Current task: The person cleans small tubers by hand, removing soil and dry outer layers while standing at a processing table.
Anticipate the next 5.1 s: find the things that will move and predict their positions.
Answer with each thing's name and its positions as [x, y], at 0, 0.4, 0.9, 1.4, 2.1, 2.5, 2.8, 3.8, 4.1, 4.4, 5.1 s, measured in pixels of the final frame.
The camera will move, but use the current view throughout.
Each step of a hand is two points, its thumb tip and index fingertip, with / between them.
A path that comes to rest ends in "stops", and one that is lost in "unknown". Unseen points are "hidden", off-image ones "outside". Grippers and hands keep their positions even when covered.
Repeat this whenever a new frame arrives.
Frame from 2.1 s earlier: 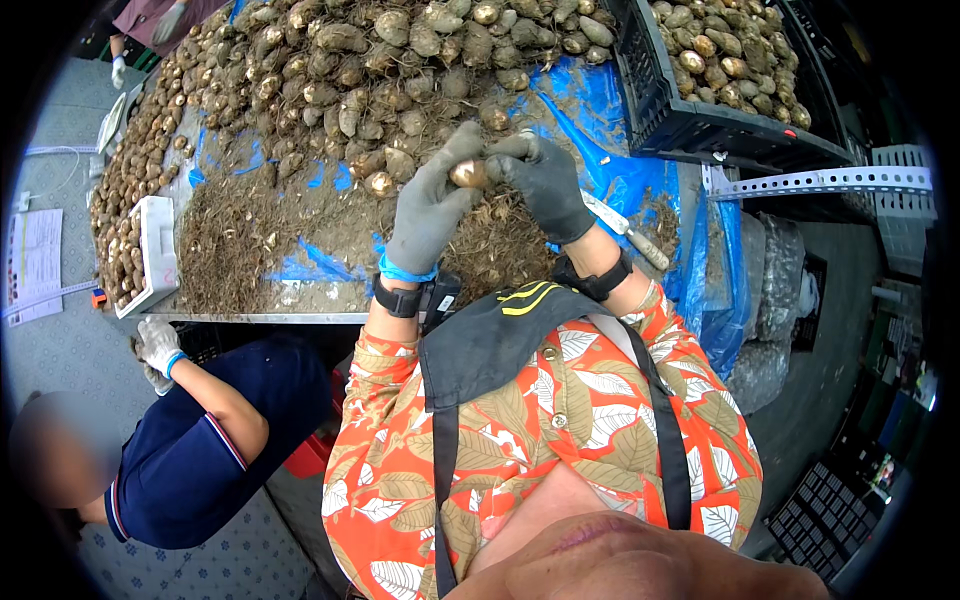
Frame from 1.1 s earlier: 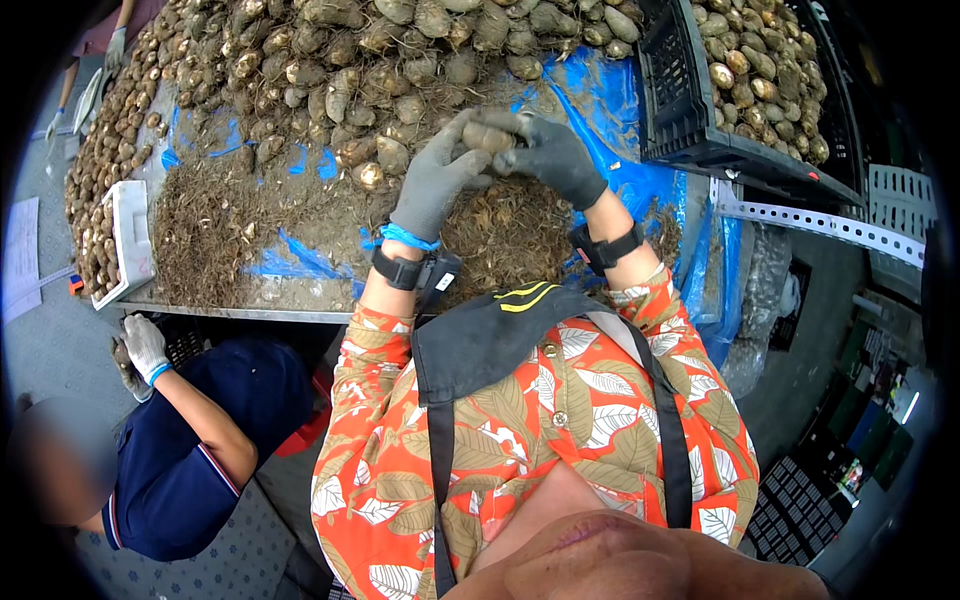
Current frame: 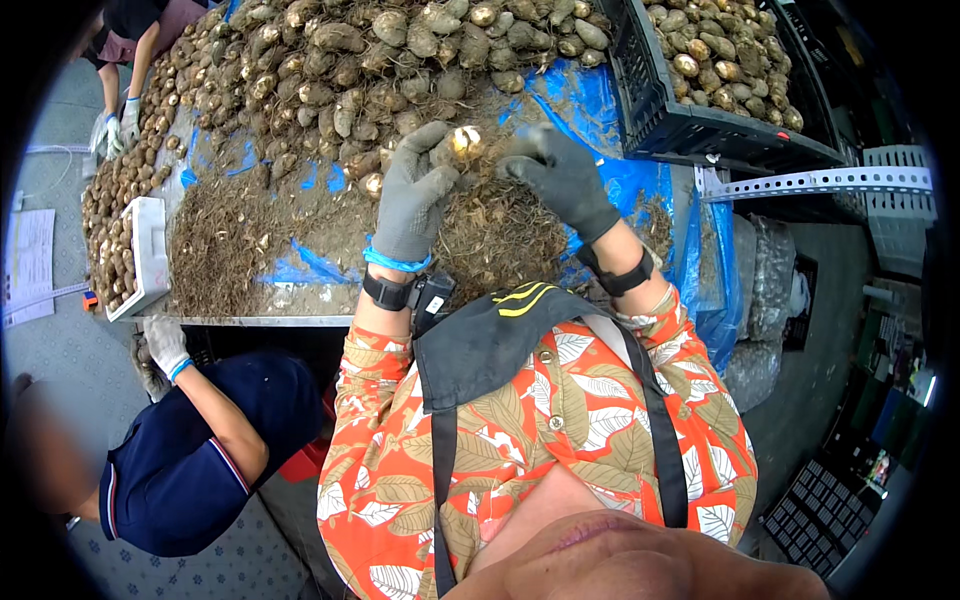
oval brown tuber with white cut end: [462, 145] [453, 143] [439, 136] [465, 152] [438, 150] [495, 129] [444, 98] [479, 118] [491, 143] [477, 134] [470, 153]
left hand: [451, 167]/[441, 127] [455, 174]/[438, 120] [436, 168]/[434, 125] [469, 180]/[466, 133] [409, 160]/[440, 133] [529, 162]/[481, 104] [442, 127]/[404, 76] [459, 131]/[470, 95] [478, 156]/[489, 137] [461, 138]/[478, 108] [466, 158]/[463, 121]
right hand: [500, 179]/[492, 164] [481, 213]/[474, 209] [482, 190]/[473, 186] [496, 166]/[493, 162] [495, 180]/[470, 171] [517, 125]/[479, 99] [440, 187]/[425, 165] [517, 135]/[504, 121] [513, 179]/[522, 166] [533, 175]/[525, 147] [490, 167]/[479, 135]

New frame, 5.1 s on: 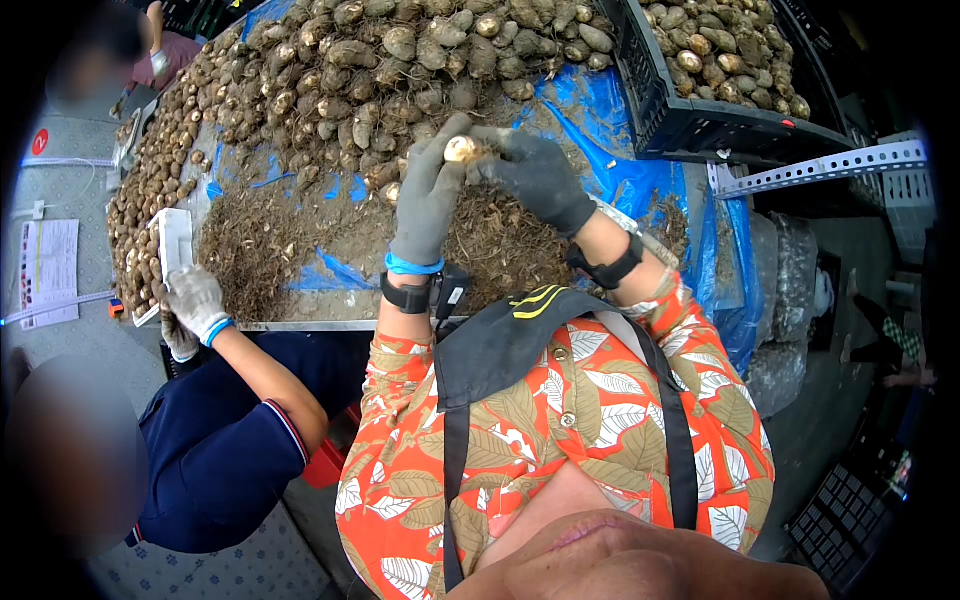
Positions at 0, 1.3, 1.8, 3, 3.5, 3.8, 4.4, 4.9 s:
oval brown tuber with white cut end: [462, 153] [434, 165] [406, 190] hidden hidden hidden hidden hidden
left hand: [457, 158]/[456, 124] [447, 183]/[395, 123] [404, 201]/[384, 147] [407, 188]/[408, 153] [421, 195]/[408, 146] [420, 204]/[430, 157] [433, 198]/[421, 151] [431, 194]/[434, 156]
right hand: [480, 165]/[472, 136] [466, 162]/[449, 149] [423, 194]/[407, 171] [447, 176]/[443, 160] [442, 187]/[451, 174] [465, 160]/[460, 155] [456, 202]/[458, 195] [452, 182]/[431, 154]

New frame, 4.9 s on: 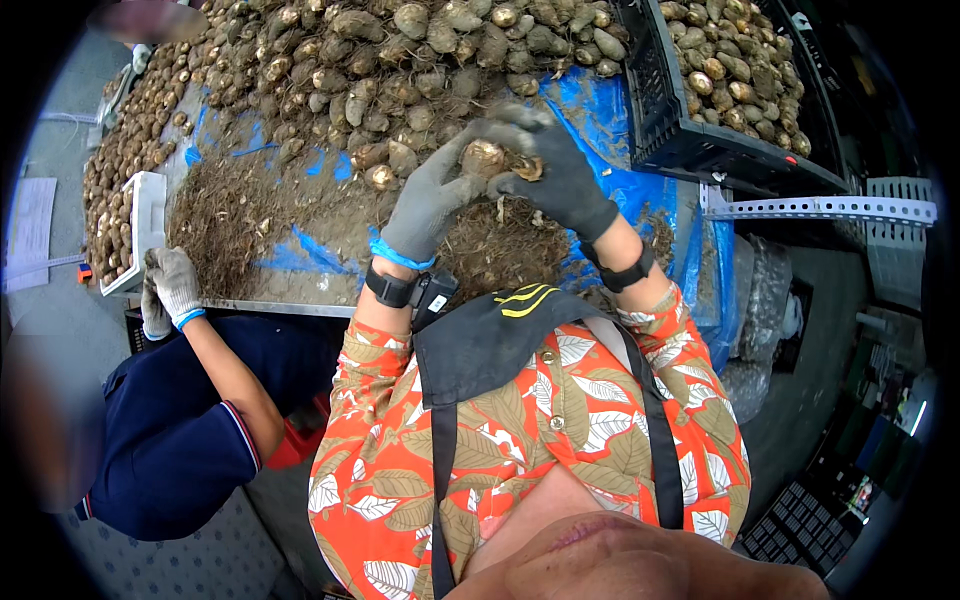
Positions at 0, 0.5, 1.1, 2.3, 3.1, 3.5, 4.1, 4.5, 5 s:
hairy brown tuber with white end: [483, 160] [470, 134] [473, 158] [436, 155] [420, 238] [163, 155] hidden hidden hidden
tapered muddy tuber: hidden hidden hidden hidden hidden hidden [364, 174] [390, 146] [394, 179]
left hand: [479, 179]/[478, 137] [477, 156]/[455, 105] [478, 184]/[465, 115] [447, 181]/[423, 119] [414, 258]/[428, 182] [159, 190]/[169, 165] [354, 196]/[353, 158] [400, 174]/[371, 126] [408, 203]/[360, 131]
right hand: [503, 170]/[486, 134] [515, 201]/[517, 198] [498, 235]/[491, 217] [488, 256]/[481, 257] [428, 224]/[435, 216] [389, 194]/[394, 178] [379, 155]/[378, 145] [424, 193]/[427, 202] [429, 154]/[415, 146]

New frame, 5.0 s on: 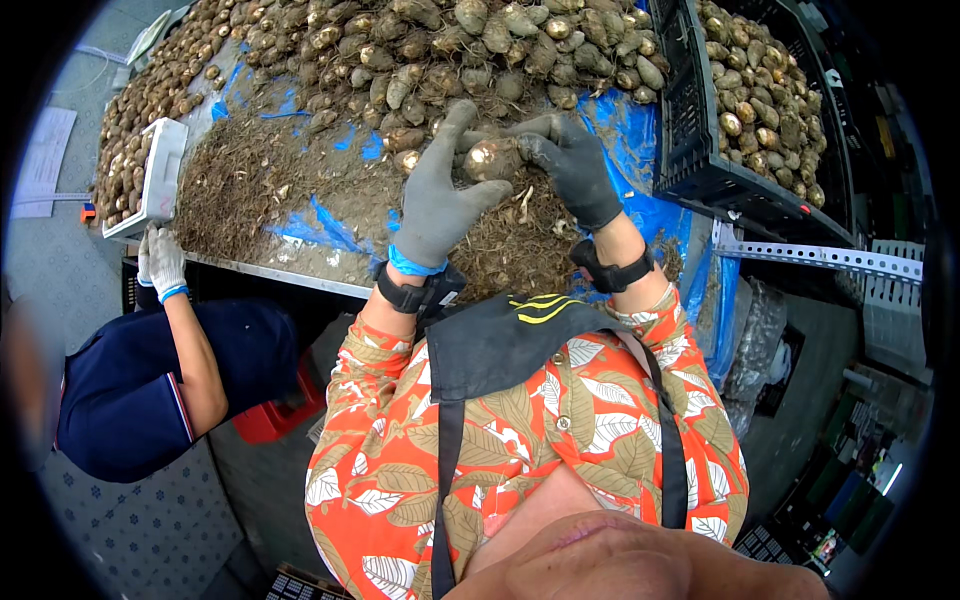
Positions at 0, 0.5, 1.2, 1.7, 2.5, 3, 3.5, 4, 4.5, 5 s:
tapered muddy tuber: [487, 159] [507, 173] [521, 153] [527, 142] [562, 173] [526, 145] [531, 139] [516, 152] [535, 162] [554, 167]
left hand: [501, 185]/[467, 104] [526, 197]/[491, 123] [534, 177]/[521, 126] [536, 173]/[515, 107] [570, 193]/[558, 136] [527, 160]/[521, 119] [534, 157]/[530, 112] [513, 166]/[510, 130] [528, 176]/[525, 135] [569, 188]/[536, 115]
right hand: [524, 143]/[510, 133] [528, 170]/[521, 153] [554, 170]/[543, 151] [584, 153]/[575, 122] [584, 159]/[567, 146] [548, 177]/[539, 142] [554, 173]/[560, 151] [535, 206]/[545, 200] [599, 151]/[586, 126] [567, 164]/[569, 162]

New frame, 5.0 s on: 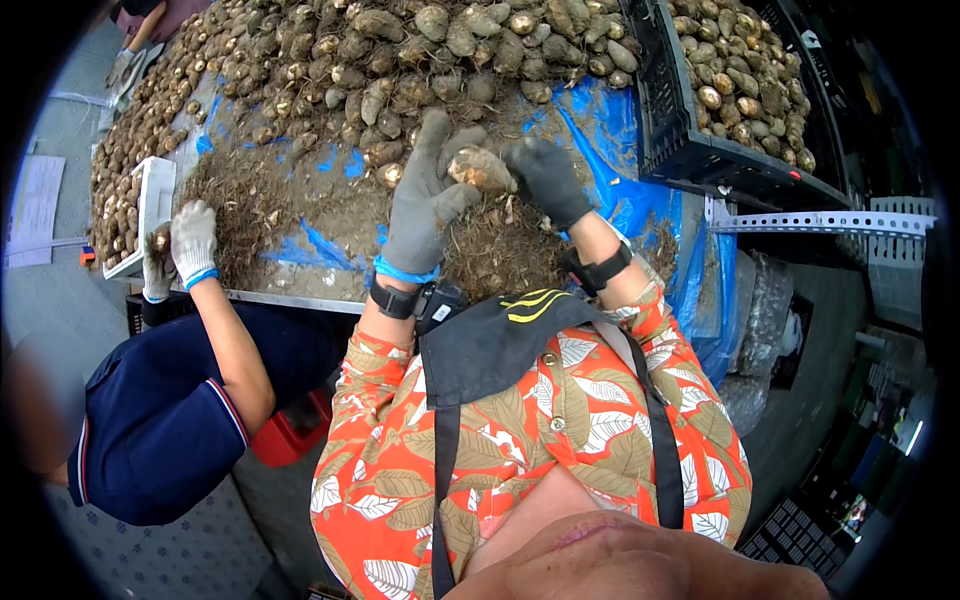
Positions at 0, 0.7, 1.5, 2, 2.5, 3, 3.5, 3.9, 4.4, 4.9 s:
round tuber with cream cut end: [390, 175] [390, 175] [390, 175] [390, 175] [390, 175] [390, 175] [390, 176] [451, 180] [477, 174] [480, 164]
left hand: [479, 191]/[449, 121] [490, 187]/[479, 145] [469, 198]/[431, 120] [475, 167]/[447, 104] [457, 180]/[479, 150] [287, 124]/[291, 114] [375, 188]/[364, 154] [444, 188]/[429, 128] [483, 191]/[474, 145] [473, 181]/[473, 141]
right hand: [501, 162]/[506, 159] [496, 132]/[490, 132] [525, 176]/[518, 169] [535, 157]/[512, 150] [527, 160]/[526, 162] [473, 150]/[476, 152] [432, 174]/[428, 166] [454, 177]/[446, 155] [504, 173]/[490, 151] [517, 169]/[510, 143]

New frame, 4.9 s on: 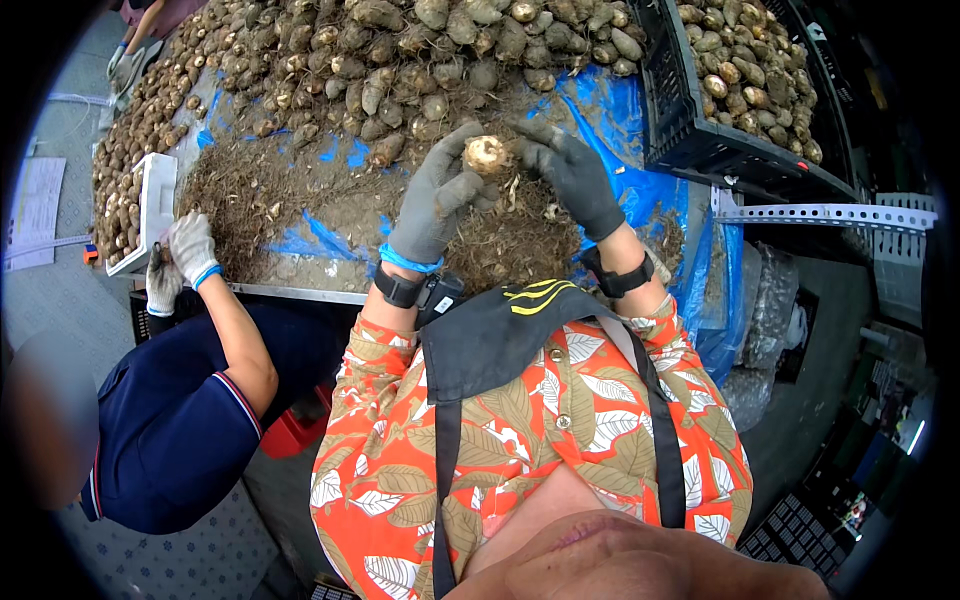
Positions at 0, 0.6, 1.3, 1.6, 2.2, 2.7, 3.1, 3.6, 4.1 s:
round tuber with cream cut end: [485, 156] [473, 152] [470, 156] [481, 154] [476, 161] [466, 159] [466, 155] [481, 160] [463, 173]
left hand: [478, 176]/[477, 134] [455, 171]/[458, 135] [475, 176]/[467, 136] [483, 172]/[474, 132] [475, 180]/[466, 136] [467, 177]/[447, 138] [455, 181]/[451, 133] [479, 193]/[454, 120] [453, 204]/[433, 115]
right hand: [524, 163]/[515, 136] [495, 182]/[489, 156] [520, 153]/[520, 139] [522, 156]/[516, 136] [495, 161]/[489, 145] [491, 170]/[486, 154] [506, 167]/[498, 157] [494, 162]/[484, 146] [493, 152]/[478, 153]

